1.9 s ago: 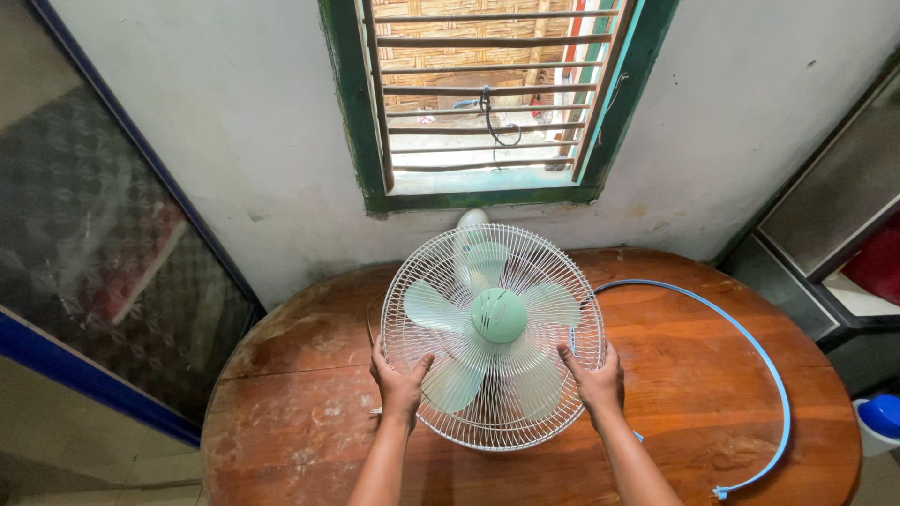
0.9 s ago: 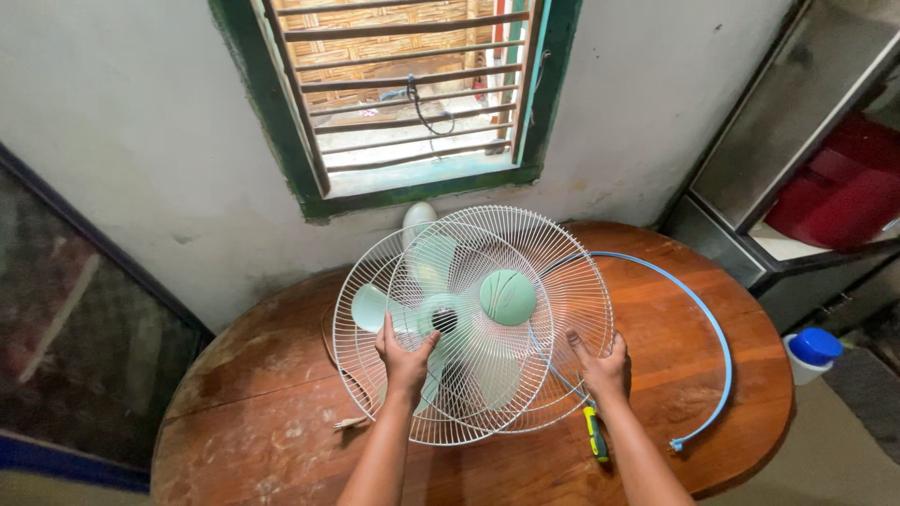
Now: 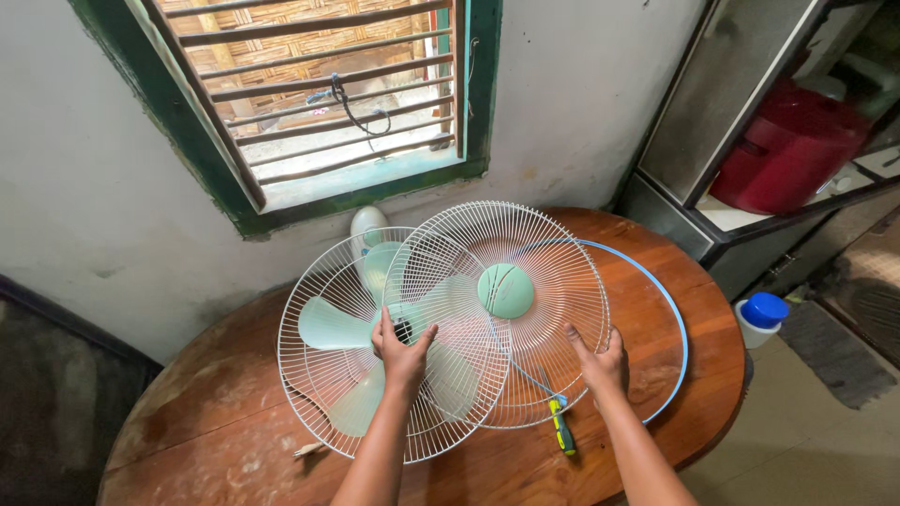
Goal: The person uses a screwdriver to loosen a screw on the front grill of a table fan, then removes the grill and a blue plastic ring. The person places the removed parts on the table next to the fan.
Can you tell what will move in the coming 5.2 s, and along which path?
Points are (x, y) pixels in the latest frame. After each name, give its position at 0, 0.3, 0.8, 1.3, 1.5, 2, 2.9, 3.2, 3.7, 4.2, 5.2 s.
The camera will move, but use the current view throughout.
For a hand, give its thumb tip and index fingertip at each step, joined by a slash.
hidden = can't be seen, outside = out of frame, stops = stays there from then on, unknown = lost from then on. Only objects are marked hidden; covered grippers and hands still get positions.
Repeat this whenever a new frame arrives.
white wire front fan grill: (498, 312) (493, 308) (507, 301) (524, 299) (531, 300) (545, 310) (556, 282) (561, 270) (603, 250) (624, 257) (539, 270)
round mint green grill cap: (506, 291) (501, 287) (517, 279) (535, 276) (543, 278) (567, 290) (599, 282) (599, 278) (601, 269) (620, 273) (527, 275)
left hand: (437, 329)/(382, 308) (433, 327)/(377, 309) (447, 316)/(392, 294) (463, 310)/(409, 287) (471, 311)/(417, 286) (491, 312)/(442, 275) (512, 272)/(493, 222) (545, 274)/(527, 218) (597, 294)/(596, 230) (653, 344)/(687, 278) (536, 385)/(597, 356)
right hand: (565, 327)/(596, 326) (561, 321)/(588, 319) (577, 318)/(622, 317) (596, 318)/(625, 317) (601, 321)/(643, 322) (619, 344)/(634, 348) (615, 342)/(586, 334) (592, 328)/(581, 321) (666, 275)/(643, 272) (737, 258)/(697, 252) (687, 278)/(630, 250)

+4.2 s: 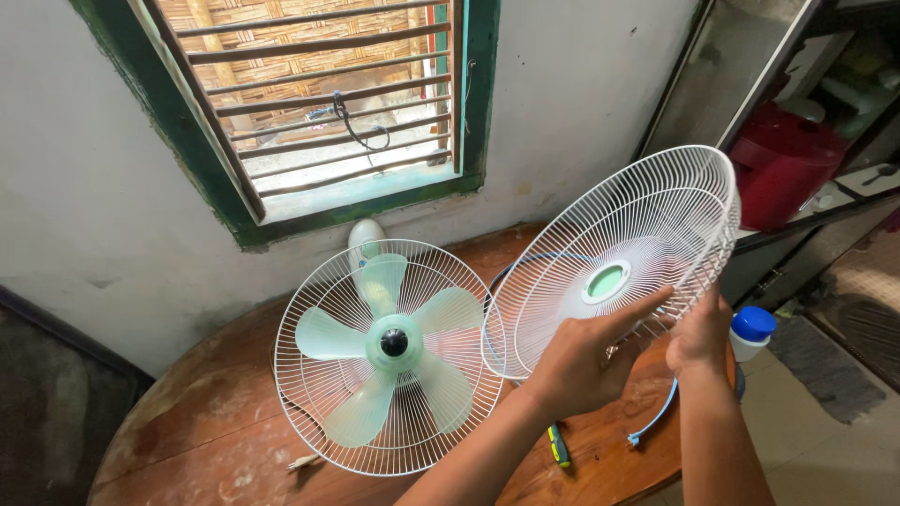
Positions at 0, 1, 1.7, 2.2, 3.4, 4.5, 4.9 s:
white wire front fan grill: (610, 267) (530, 279) (489, 283) (460, 291) (421, 317) (426, 325) (425, 325)
round mint green grill cap: (606, 282) (510, 292) (470, 287) (436, 298) (394, 320) stops
left hand: (635, 348)/(664, 284) (526, 391)/(584, 361) (380, 307)/(314, 289) (362, 347)/(364, 321) (328, 375)/(328, 334) stops
right hand: (717, 269)/(681, 264) (667, 286)/(616, 261) (613, 306)/(580, 279) (577, 334)/(530, 308) (439, 338)/(429, 299) (438, 339)/(430, 333) (439, 334)/(430, 331)

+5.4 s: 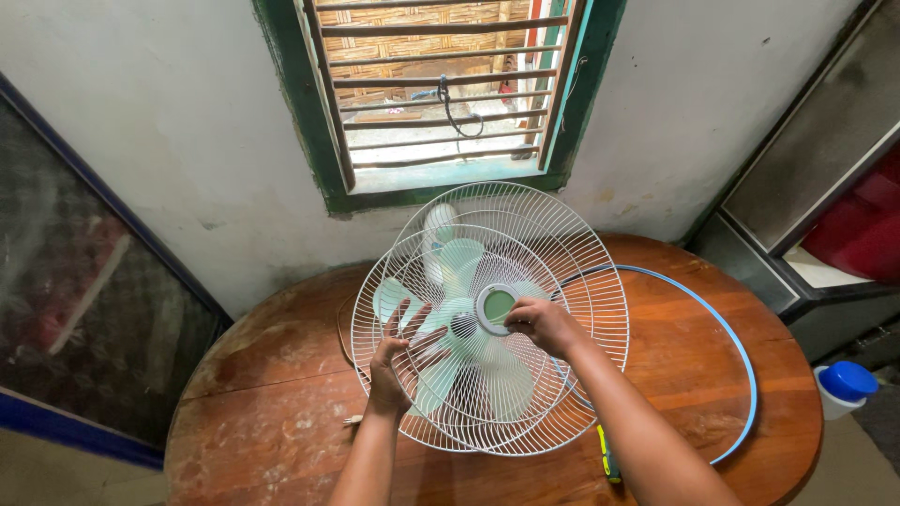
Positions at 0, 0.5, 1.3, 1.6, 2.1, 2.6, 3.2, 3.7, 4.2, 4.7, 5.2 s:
white wire front fan grill: (503, 315) (504, 315) (518, 330) (519, 331) (513, 324) (493, 321) (491, 320) (495, 317) (500, 295) (493, 288) (504, 304)
round mint green grill cap: (498, 306) (500, 306) (510, 321) (511, 322) (515, 337) (510, 392) stops
left hand: (404, 340)/(409, 299) (406, 343)/(409, 298) (413, 350)/(419, 302) (414, 351)/(421, 302) (414, 347)/(418, 304) (404, 350)/(405, 311) (402, 353)/(406, 313) (403, 351)/(407, 311) (414, 327)/(407, 290) (402, 328)/(398, 283) (391, 327)/(401, 282)
right hand: (510, 329)/(507, 324) (507, 303)/(505, 293) (506, 301)/(503, 295) (507, 300)/(506, 295) (508, 309)/(509, 302) (515, 349)/(510, 325) (514, 356)/(511, 334) (507, 349)/(508, 326) (482, 351)/(491, 317) (529, 311)/(543, 283) (622, 309)/(641, 289)

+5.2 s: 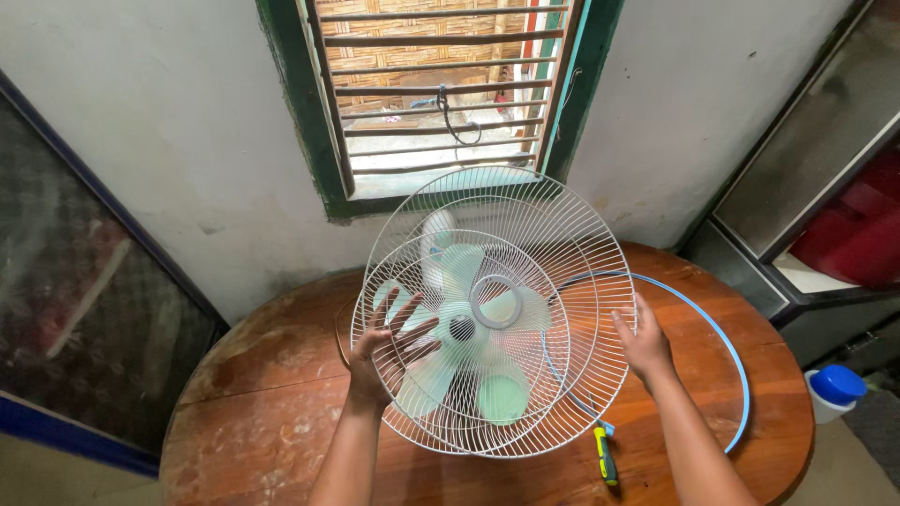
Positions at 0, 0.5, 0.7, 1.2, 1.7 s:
white wire front fan grill: (499, 309) (519, 326) (531, 330) (574, 334) (609, 338)
left hand: (388, 332)/(397, 287) (405, 310)/(422, 294) (411, 303)/(423, 291) (461, 297)/(456, 278) (497, 293)/(493, 276)
right hand: (614, 314)/(632, 294) (643, 335)/(631, 327) (655, 341)/(643, 333) (699, 360)/(685, 351) (739, 376)/(724, 366)

